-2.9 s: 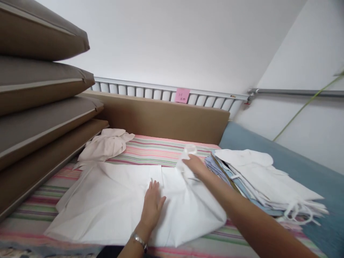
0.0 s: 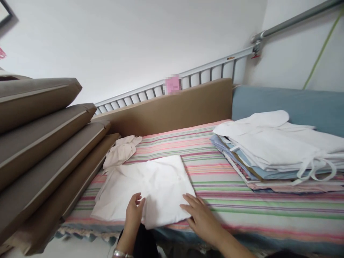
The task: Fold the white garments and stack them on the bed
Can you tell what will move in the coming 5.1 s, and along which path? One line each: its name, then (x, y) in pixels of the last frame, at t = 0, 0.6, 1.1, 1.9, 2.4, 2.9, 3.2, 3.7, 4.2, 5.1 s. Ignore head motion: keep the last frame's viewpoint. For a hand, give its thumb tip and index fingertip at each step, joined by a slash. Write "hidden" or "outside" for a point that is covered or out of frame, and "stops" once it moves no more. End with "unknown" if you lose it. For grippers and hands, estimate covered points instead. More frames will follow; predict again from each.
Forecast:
left hand: (144, 196)/(141, 194) (149, 178)/(147, 183) (147, 179)/(146, 186) (152, 178)/(151, 179) (152, 173)/(148, 175) (152, 169)/(152, 170) (160, 173)/(160, 171) (155, 169)/(156, 171) (159, 161)/(160, 163) (146, 180)/(143, 179)
right hand: (191, 220)/(180, 206) (182, 181)/(179, 175) (183, 180)/(183, 173) (187, 178)/(185, 173) (186, 177)/(184, 171) (186, 178)/(185, 172) (187, 179)/(185, 173) (186, 175)/(187, 180) (194, 177)/(193, 176) (204, 214)/(188, 194)

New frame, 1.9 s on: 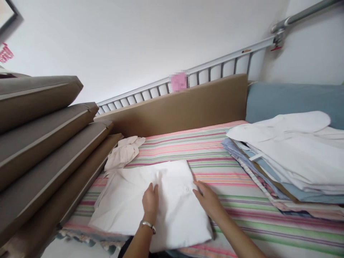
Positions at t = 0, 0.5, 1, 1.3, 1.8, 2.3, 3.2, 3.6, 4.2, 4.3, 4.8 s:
white collared shirt: (152, 202) (149, 201) (146, 199) (150, 201) (148, 200) (150, 197) (148, 198) (145, 201) (142, 204) (140, 202) (149, 199)
left hand: (155, 186)/(154, 186) (155, 180)/(151, 181) (155, 176)/(155, 176) (164, 180)/(164, 178) (158, 176)/(159, 178) (163, 168)/(164, 169) (148, 189)/(145, 186) (158, 227)/(156, 236) (148, 230)/(148, 228) (146, 224)/(146, 211) (172, 198)/(165, 185)
right hand: (195, 189)/(192, 182) (194, 188)/(192, 180) (193, 189)/(193, 181) (195, 190)/(193, 182) (194, 185)/(195, 190) (204, 188)/(202, 186) (217, 236)/(196, 209) (217, 236)/(198, 210) (217, 247)/(200, 227) (213, 219)/(208, 214) (188, 184)/(190, 188)

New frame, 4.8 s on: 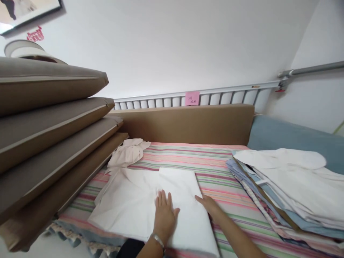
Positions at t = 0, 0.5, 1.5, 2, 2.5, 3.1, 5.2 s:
white collared shirt: (155, 204) (180, 211) (176, 210) (175, 209) (197, 210) (200, 214) (192, 206)
left hand: (177, 207)/(171, 192) (205, 222)/(193, 200) unknown
right hand: (195, 196)/(195, 201) (223, 203)/(222, 204) (169, 204)/(172, 192) (167, 203)/(170, 192) (218, 187)/(201, 190) (211, 189)/(207, 182) (223, 188)/(218, 184)

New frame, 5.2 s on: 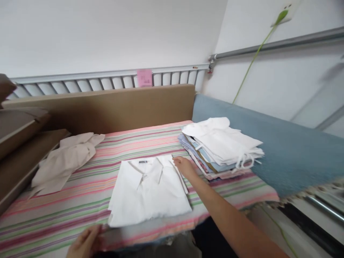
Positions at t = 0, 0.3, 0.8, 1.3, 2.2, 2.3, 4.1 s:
left hand: (101, 221)/(101, 221) (114, 197)/(113, 198) (120, 184)/(123, 187) (125, 175)/(127, 178) unknown
right hand: (174, 162)/(170, 160) (181, 172)/(178, 173) (170, 161)/(171, 164) (172, 165)/(174, 168) (172, 165)/(175, 168) (172, 165)/(175, 168) (188, 203)/(189, 208)

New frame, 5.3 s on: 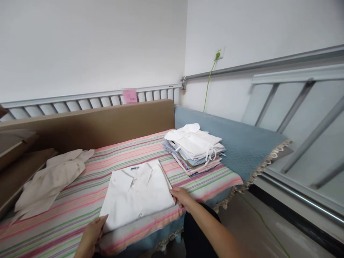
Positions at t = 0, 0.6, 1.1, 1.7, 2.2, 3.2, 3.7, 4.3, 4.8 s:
left hand: (108, 211)/(108, 222) (102, 219)/(104, 224) (109, 202)/(106, 209) (106, 199)/(106, 207) (108, 199)/(107, 208) (158, 169)/(157, 173) (163, 167)/(161, 173) (128, 185)/(128, 185) (103, 205)/(104, 207)
right hand: (170, 190)/(172, 196) (171, 194)/(174, 199) (169, 179)/(169, 186) (167, 176)/(168, 181) (169, 176)/(169, 176) (166, 174)/(163, 172) unknown

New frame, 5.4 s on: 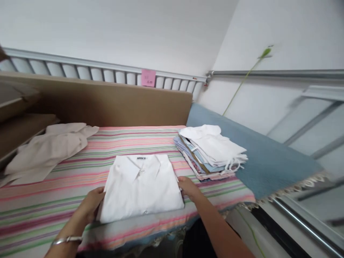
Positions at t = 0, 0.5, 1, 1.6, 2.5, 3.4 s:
left hand: (113, 192)/(115, 188) (120, 192)/(122, 190) (119, 196)/(122, 196) (104, 206)/(108, 203) (112, 206)/(108, 210) (108, 210)/(105, 213)
right hand: (176, 184)/(173, 182) (174, 188)/(173, 188) (177, 193)/(177, 194) (102, 214)/(98, 210) (106, 215)/(106, 211) (119, 170)/(118, 171)

